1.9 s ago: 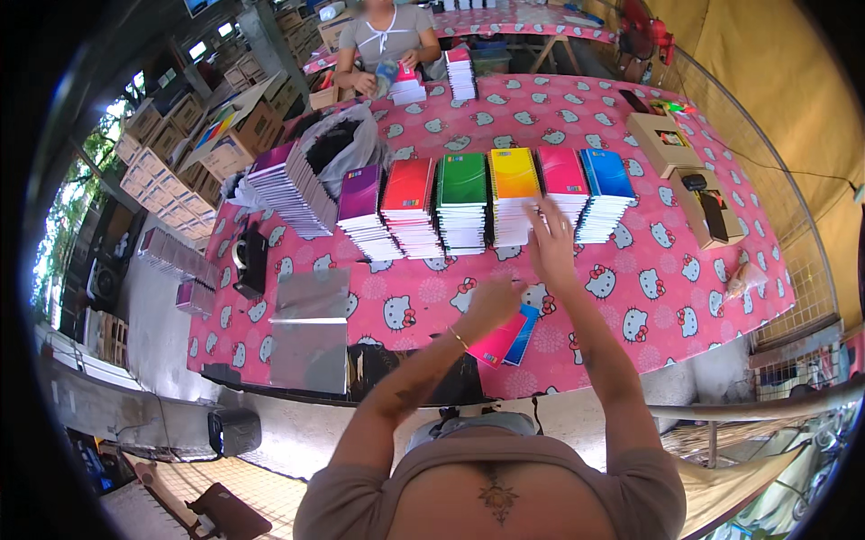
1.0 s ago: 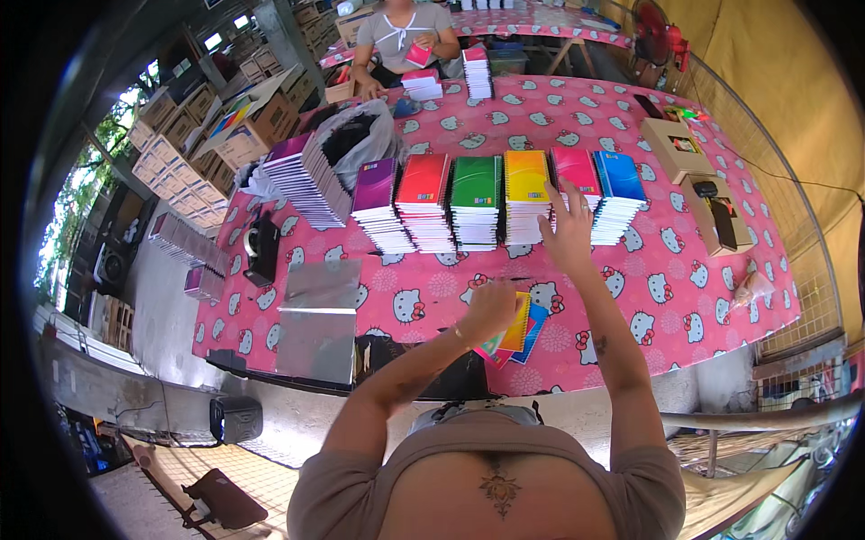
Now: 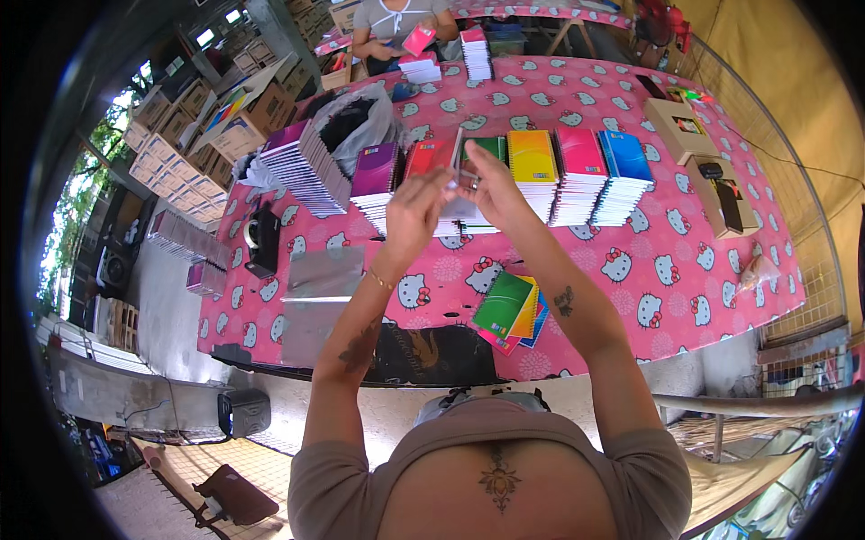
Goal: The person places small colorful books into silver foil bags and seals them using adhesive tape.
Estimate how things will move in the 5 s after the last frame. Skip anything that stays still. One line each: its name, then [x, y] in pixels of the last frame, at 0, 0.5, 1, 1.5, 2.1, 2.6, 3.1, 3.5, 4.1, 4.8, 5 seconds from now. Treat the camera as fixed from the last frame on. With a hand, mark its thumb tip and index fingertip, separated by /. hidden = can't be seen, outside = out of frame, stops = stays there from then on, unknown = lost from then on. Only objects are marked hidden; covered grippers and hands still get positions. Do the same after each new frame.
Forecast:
green spiral notebook: [501, 304] [501, 304] [501, 304] [500, 280] [498, 248] [500, 319] [500, 319] hidden hidden hidden hidden
red spiral notebook: [438, 162] [450, 143] [507, 258] [517, 320] [517, 320] [517, 320] [517, 320] hidden hidden hidden hidden
purple spiral notebook: [374, 170] [374, 170] [374, 170] [374, 170] [374, 170] [375, 169] [510, 315] [504, 330] hidden hidden hidden
stack of assorted colorful notebooks: [515, 320] [515, 320] [515, 320] [515, 320] [515, 320] [515, 320] [520, 328] [506, 319] [334, 338] [366, 330] [370, 332]
left hand: [452, 194]/[451, 172] [437, 194]/[418, 163] [490, 254]/[479, 229] [498, 283]/[485, 250] [484, 299]/[490, 277] [365, 173]/[339, 178] [518, 304]/[524, 295] [495, 309]/[489, 298] [390, 354]/[373, 320] [408, 347]/[396, 308] [396, 350]/[388, 305]
right hand: [465, 151]/[458, 145] [455, 140]/[460, 131] [537, 257]/[533, 240] [547, 283]/[569, 260] [552, 292]/[545, 275] [552, 295]/[561, 275] [554, 307]/[550, 302] [527, 306]/[528, 305] [429, 328]/[429, 298] [384, 345]/[411, 300] [390, 346]/[409, 303]

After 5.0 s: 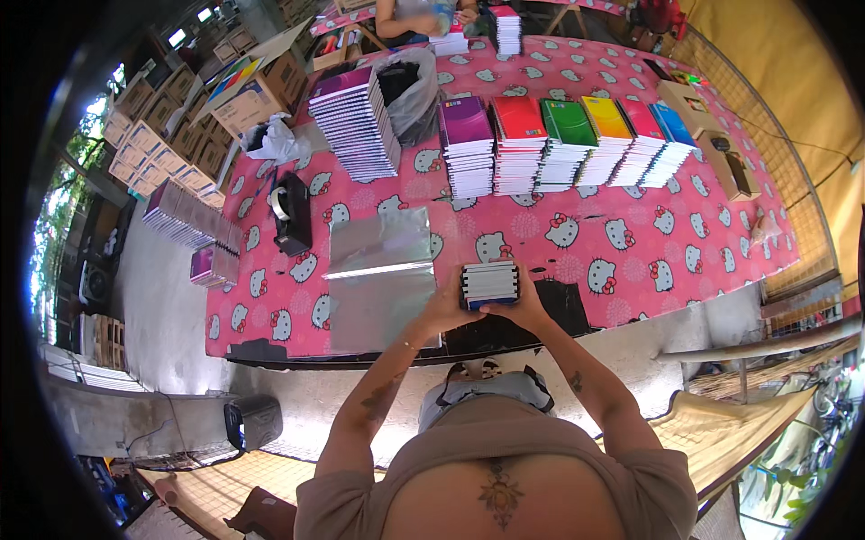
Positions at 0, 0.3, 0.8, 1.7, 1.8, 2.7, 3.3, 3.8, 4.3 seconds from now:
stack of assorted colorful notebooks: [489, 285] [501, 282] [457, 297] [379, 272] [380, 270] [378, 269] [378, 269] [378, 269] [370, 269]
left hand: [486, 313]/[470, 265] [512, 321]/[492, 260] [450, 279]/[426, 272] [351, 258]/[342, 267] [352, 257]/[343, 265] [364, 335]/[364, 328] [343, 276]/[347, 280] [338, 278]/[343, 280] [314, 284]/[318, 284]
right hand: [481, 308]/[499, 259] [481, 308]/[495, 265] [478, 295]/[492, 261] [406, 261]/[416, 277] [413, 260]/[418, 274] [409, 326]/[412, 318] [406, 272]/[416, 269] [404, 276]/[417, 259] [365, 319]/[362, 285]

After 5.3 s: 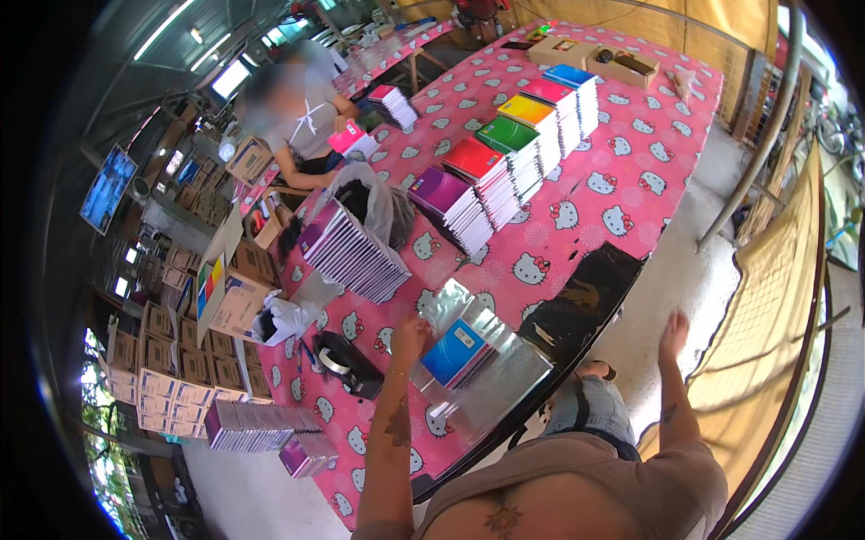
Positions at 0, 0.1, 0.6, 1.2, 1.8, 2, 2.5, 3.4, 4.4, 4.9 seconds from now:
left hand: [429, 326]/[430, 321] [429, 322]/[430, 318] [423, 332]/[424, 328] [426, 323]/[426, 322] [417, 326]/[412, 320] [462, 389]/[458, 384] [473, 413]/[461, 397] [430, 328]/[427, 328] [445, 350]/[443, 350] [448, 353]/[445, 347]
right hand: [659, 325]/[666, 321] [651, 374]/[652, 380] [608, 394]/[606, 399] [480, 392]/[462, 372] [475, 396]/[457, 378] [525, 389]/[516, 387] [509, 370]/[502, 369] [476, 387]/[456, 371] stops

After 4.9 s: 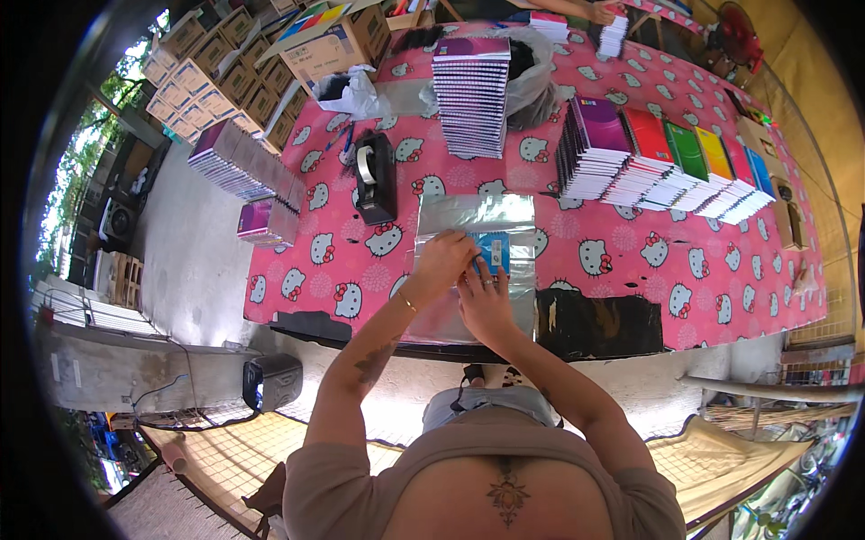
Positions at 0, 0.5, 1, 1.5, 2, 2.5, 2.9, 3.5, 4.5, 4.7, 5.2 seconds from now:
clear shiny plastic wrapping sheet: [478, 259] [472, 252] [479, 251] [476, 254] [476, 254] [472, 257] [473, 256] [473, 258] [472, 259] [459, 258] [462, 263]
left hand: [471, 250]/[473, 243] [471, 196]/[474, 185] [471, 248]/[475, 241] [473, 262]/[478, 248] [462, 279]/[456, 252] [368, 193]/[371, 197] [365, 229]/[363, 228] [472, 263]/[444, 263] [363, 207]/[350, 195] [368, 198]/[371, 200] [383, 224]/[386, 217]
right hand: [463, 296]/[462, 273] [463, 298]/[458, 269] [461, 294]/[459, 269] [469, 288]/[484, 247] [492, 279]/[491, 253] [487, 287]/[489, 262] [488, 285]/[490, 262] [481, 283]/[483, 252] [498, 265]/[496, 251] [462, 270]/[457, 245] [451, 269]/[451, 242]

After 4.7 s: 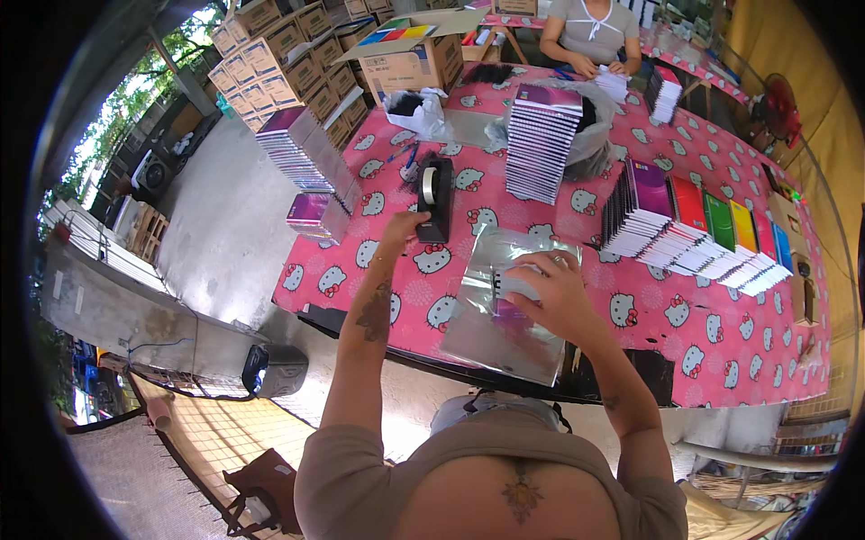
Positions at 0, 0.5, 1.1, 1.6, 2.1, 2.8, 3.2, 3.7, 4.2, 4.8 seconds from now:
left hand: [427, 216]/[428, 219] [438, 244]/[442, 238] [502, 267]/[511, 263] [519, 261]/[518, 236] [509, 298]/[523, 281] [472, 220]/[458, 212] [433, 214]/[431, 212] [470, 237]/[468, 234] [516, 260]/[506, 271] [508, 305]/[498, 285]
right hand: [513, 299]/[514, 275] [501, 297]/[506, 273] [537, 314]/[552, 278] [541, 270]/[536, 257] [532, 304]/[530, 285] [539, 277]/[548, 260] [534, 278]/[543, 261] [531, 277]/[540, 261] [523, 277]/[534, 259] [537, 308]/[528, 294]

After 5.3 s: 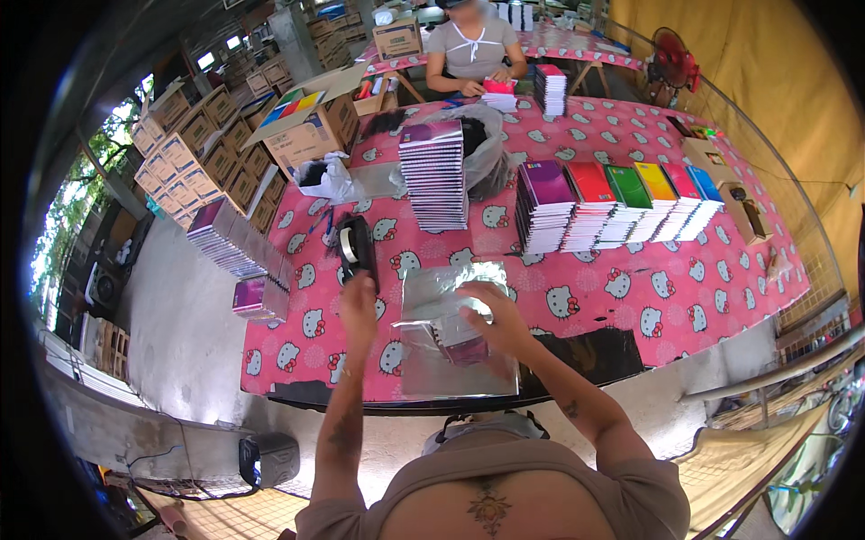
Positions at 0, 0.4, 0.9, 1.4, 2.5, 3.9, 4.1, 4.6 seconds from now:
stack of assorted colorful notebooks: [461, 336] [461, 352] [448, 345] [450, 347] [462, 339] [458, 355] [457, 345] [465, 340]
clear shiny plastic wrapping sheet: [454, 331] [449, 339] [437, 336] [444, 333] [459, 331] [456, 343] [457, 333] [465, 329]
left hand: [368, 282]/[366, 278] [349, 281]/[354, 281] [349, 289]/[354, 291] [424, 329]/[433, 315] [451, 328]/[453, 313] [443, 346]/[447, 332] [450, 335]/[449, 329] [451, 329]/[445, 326]
right hand: [462, 318]/[460, 295] [439, 346]/[439, 331] [433, 346]/[433, 331] [433, 348]/[434, 328] [462, 318]/[457, 282] [461, 349]/[460, 341] [461, 341]/[460, 324] [465, 336]/[465, 310]

